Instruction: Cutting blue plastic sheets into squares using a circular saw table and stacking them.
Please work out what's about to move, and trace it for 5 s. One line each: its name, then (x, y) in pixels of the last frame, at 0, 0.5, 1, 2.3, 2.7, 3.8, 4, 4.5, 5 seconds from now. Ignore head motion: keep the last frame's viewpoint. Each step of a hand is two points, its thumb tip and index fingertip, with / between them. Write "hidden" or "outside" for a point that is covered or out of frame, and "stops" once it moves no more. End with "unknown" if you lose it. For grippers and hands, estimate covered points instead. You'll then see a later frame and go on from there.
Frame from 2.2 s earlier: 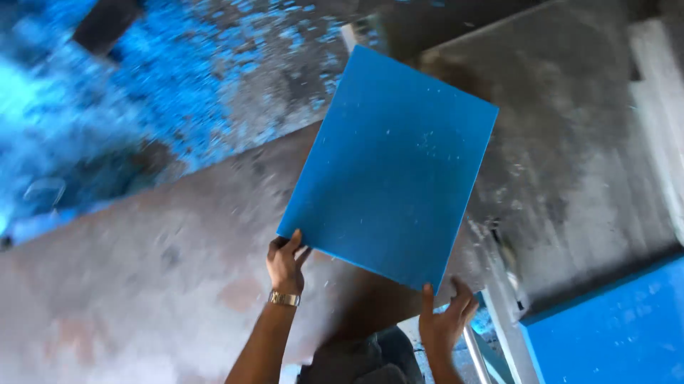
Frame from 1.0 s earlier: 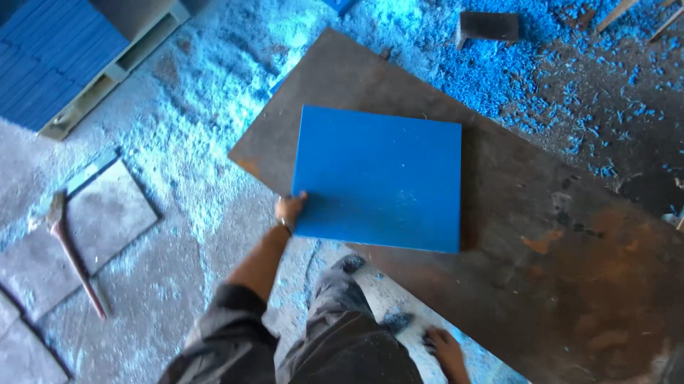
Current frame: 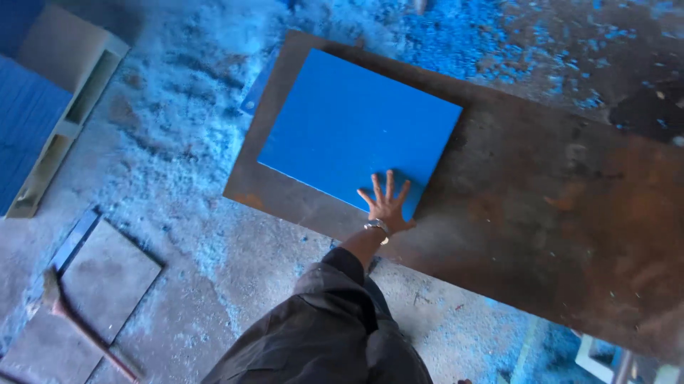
blue plastic square sheet: (360, 132) (336, 121) (336, 121) hidden hidden hidden hidden hidden hidden
left hand: (416, 227)/(408, 182) (472, 370)/(475, 357) outside outside outside outside outside outside outside
right hand: (461, 356)/(451, 363) outside outside outside outside outside stops

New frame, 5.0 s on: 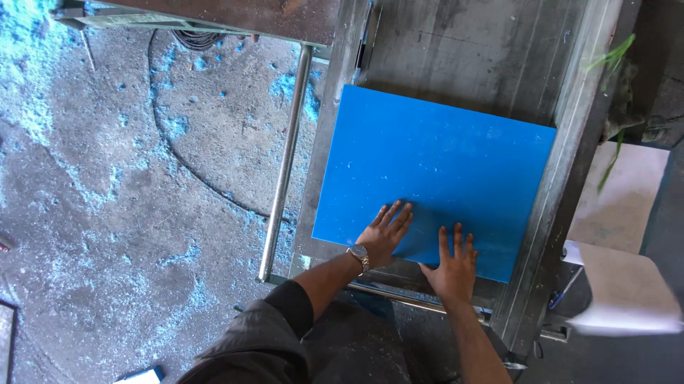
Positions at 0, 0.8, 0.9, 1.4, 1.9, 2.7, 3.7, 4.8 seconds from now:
blue plastic square sheet: (432, 180) (428, 175) (429, 174) (435, 167) (437, 158) (440, 144) (442, 123) (452, 98)
left hand: (392, 256)/(409, 214) (394, 253)/(411, 206) (394, 251)/(411, 204) (394, 244)/(413, 200) (395, 237)/(414, 191) (402, 226)/(418, 177) (407, 203)/(423, 154) (413, 181)/(429, 130)
right hand: (419, 264)/(443, 227) (420, 259)/(443, 220) (420, 258)/(443, 219) (423, 251)/(446, 213) (425, 243)/(448, 205) (426, 228)/(451, 190) (431, 207)/(455, 168) (425, 182)/(444, 147)

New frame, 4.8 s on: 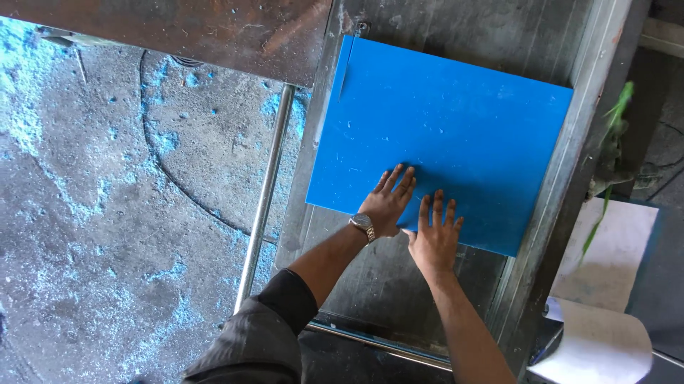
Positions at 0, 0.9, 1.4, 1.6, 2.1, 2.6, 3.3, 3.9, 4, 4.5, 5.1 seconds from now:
blue plastic square sheet: (438, 143) (447, 119) (451, 107) (454, 99) (457, 85) (463, 72) (471, 57) outside outside outside outside
left hand: (395, 227)/(412, 178) (411, 206)/(421, 155) (413, 242)/(419, 204) (413, 252)/(411, 201) (412, 255)/(410, 201) (409, 255)/(409, 201) (410, 257)/(411, 202) (406, 244)/(409, 199) (409, 244)/(408, 204) (408, 246)/(409, 203) (365, 325)/(366, 299)
right hand: (407, 230)/(427, 197) (414, 208)/(435, 173) (420, 192)/(440, 157) (417, 189)/(441, 153) (424, 177)/(446, 137) (427, 166)/(452, 126) (432, 151)/(457, 109) (454, 66)/(481, 16) (459, 41)/outside (455, 162)/(466, 147) (392, 320)/(408, 308)

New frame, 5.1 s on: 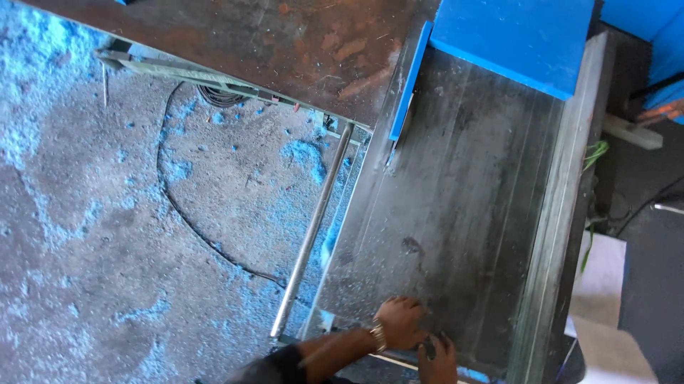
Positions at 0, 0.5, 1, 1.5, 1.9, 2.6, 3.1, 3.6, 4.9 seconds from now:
blue plastic square sheet: (513, 32) (513, 32) (513, 32) (513, 32) (513, 32) (513, 32) (513, 32) (499, 27) outside
thin blue plastic offcut strip: (410, 81) (410, 81) (410, 81) (410, 81) (410, 81) (366, 6) outside outside outside
left hand: (420, 333)/(416, 311) (241, 337)/(238, 324) (194, 220)/(195, 217) (285, 98)/(286, 96) (362, 56)/(376, 50) outside outside outside outside
right hand: (421, 347)/(434, 335) outside/(342, 378) (233, 299)/(241, 302) (271, 225)/(275, 231) (272, 229)/(272, 233) (261, 139)/(271, 143) (321, 8)/(360, 4) (318, 15)/(358, 17) outside/(134, 21)

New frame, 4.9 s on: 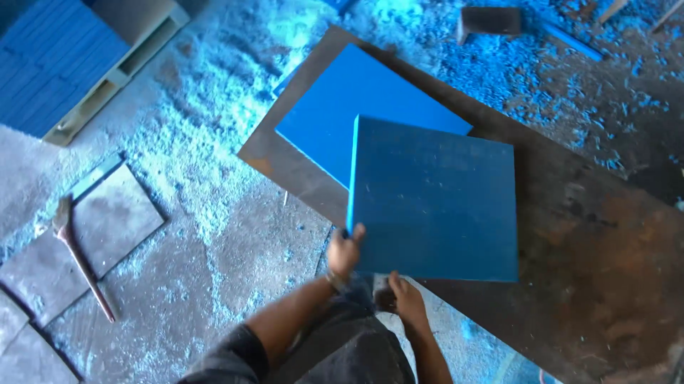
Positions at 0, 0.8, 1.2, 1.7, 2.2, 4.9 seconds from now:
blue plastic square sheet: (433, 199) (390, 165) (383, 147) (389, 136) (363, 144) (291, 1)
left hand: (365, 230)/(355, 233) (306, 117)/(302, 125) (292, 111)/(290, 113) (313, 105)/(303, 98) (288, 120)/(278, 114) outside
right hand: (421, 278)/(405, 282) (422, 232)/(416, 248) (421, 209)/(430, 232) (414, 190)/(428, 211) (389, 194)/(403, 210) (336, 33)/(327, 48)

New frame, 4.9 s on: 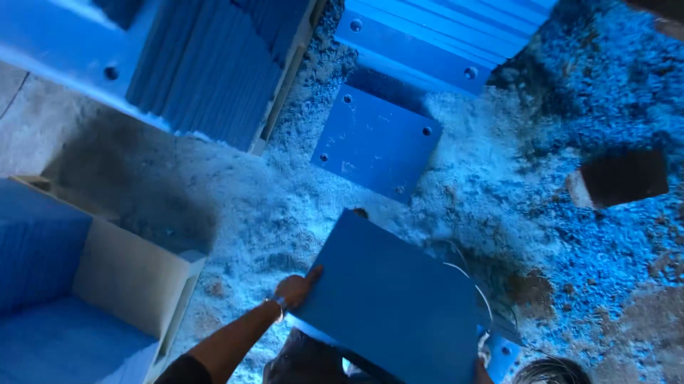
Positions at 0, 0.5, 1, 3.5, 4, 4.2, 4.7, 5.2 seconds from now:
blue plastic square sheet: (390, 304) (378, 166) (378, 152) hidden hidden hidden hidden hidden
left hand: (318, 266)/(305, 290) (308, 168)/(313, 156) (309, 174)/(301, 177) outside outside outside outside outside
right hand: (474, 340)/(458, 346) (445, 198)/(439, 210) (426, 243)/(425, 238) outside unknown

